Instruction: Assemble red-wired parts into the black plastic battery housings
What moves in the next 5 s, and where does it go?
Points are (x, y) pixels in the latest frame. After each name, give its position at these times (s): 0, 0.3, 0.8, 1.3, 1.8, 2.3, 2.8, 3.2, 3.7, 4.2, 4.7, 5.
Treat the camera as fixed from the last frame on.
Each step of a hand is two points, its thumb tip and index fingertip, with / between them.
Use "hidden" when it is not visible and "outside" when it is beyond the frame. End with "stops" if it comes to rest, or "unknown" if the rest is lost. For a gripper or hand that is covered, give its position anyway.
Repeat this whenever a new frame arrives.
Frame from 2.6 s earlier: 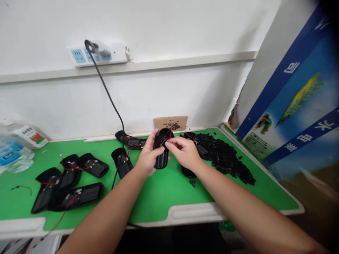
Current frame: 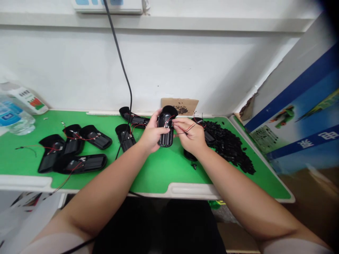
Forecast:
left hand: (171, 132)/(164, 108) (170, 132)/(164, 110) (169, 132)/(166, 113) (169, 133)/(168, 115) (169, 133)/(169, 117) (169, 135)/(170, 115) (172, 132)/(165, 108) stops
right hand: (176, 127)/(170, 127) (174, 127)/(169, 127) (174, 130)/(168, 128) (175, 129)/(170, 130) (177, 131)/(171, 132) (180, 133)/(172, 132) (176, 130)/(171, 128) stops

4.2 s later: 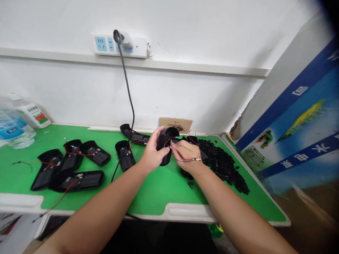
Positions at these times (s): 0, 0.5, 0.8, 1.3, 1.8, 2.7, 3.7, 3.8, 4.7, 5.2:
left hand: (170, 148)/(164, 127) (170, 149)/(165, 128) (170, 149)/(166, 128) (168, 150)/(163, 127) (168, 149)/(162, 126) (175, 152)/(168, 130) (174, 147)/(167, 138) (174, 147)/(167, 138) (171, 146)/(165, 142) (170, 144)/(165, 139)
right hand: (173, 148)/(169, 148) (174, 148)/(170, 149) (173, 149)/(169, 148) (173, 150)/(167, 147) (170, 151)/(164, 148) (171, 150)/(165, 146) (184, 142)/(177, 139) (183, 143)/(177, 140) (189, 132)/(187, 139) (208, 160)/(212, 163)

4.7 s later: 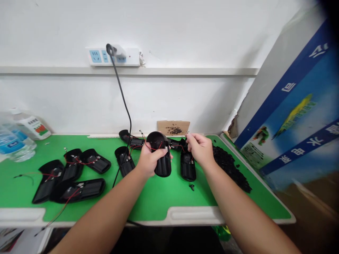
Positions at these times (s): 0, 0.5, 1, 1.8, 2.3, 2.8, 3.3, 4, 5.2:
right hand: (186, 135)/(185, 141) (208, 161)/(212, 164) unknown

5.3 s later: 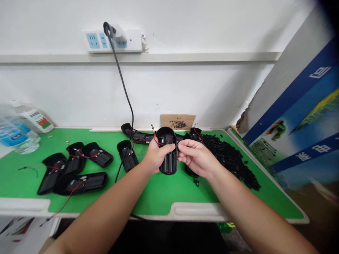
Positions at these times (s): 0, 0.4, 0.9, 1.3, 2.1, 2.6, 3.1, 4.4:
left hand: (178, 146)/(169, 140) (179, 147)/(171, 141) (177, 146)/(172, 145) (179, 147)/(175, 146) (173, 144)/(165, 134) (173, 142)/(166, 134) (176, 144)/(168, 135) (175, 145)/(171, 133)
right hand: (179, 147)/(180, 145) (179, 147)/(179, 147) (181, 144)/(180, 146) (180, 144)/(181, 146) (174, 150)/(171, 148) (175, 152)/(170, 154) (177, 152)/(173, 153) (176, 151)/(178, 160)

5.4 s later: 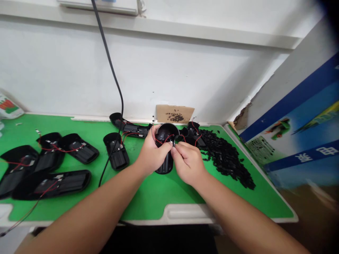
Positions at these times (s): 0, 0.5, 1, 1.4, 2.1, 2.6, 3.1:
left hand: (171, 142)/(167, 130) (170, 143)/(168, 130) (172, 144)/(169, 128) (173, 146)/(171, 130) (174, 146)/(170, 133) (171, 147)/(160, 130) (172, 148)/(162, 129)
right hand: (173, 149)/(178, 161) (173, 150)/(179, 162) (175, 149)/(182, 163) (177, 152)/(183, 165) (177, 151)/(181, 164) (173, 150)/(167, 149) (174, 149)/(168, 151)

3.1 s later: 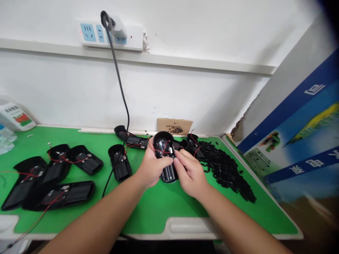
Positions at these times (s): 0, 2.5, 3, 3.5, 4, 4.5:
black battery housing with red wires: (166, 156) (79, 181) (84, 176) stops
black battery housing with red wires: (139, 142) (139, 142) (139, 142) (142, 143) (186, 117) (170, 167)
left hand: (174, 160)/(164, 142) (177, 164)/(175, 160) (179, 170)/(180, 167) (174, 167)/(176, 165) (164, 157)/(166, 154) (177, 165)/(178, 154)
right hand: (176, 160)/(170, 162) (82, 171)/(86, 172) (155, 133)/(156, 136) (157, 141)/(155, 140) (199, 108)/(194, 105) (176, 140)/(166, 140)

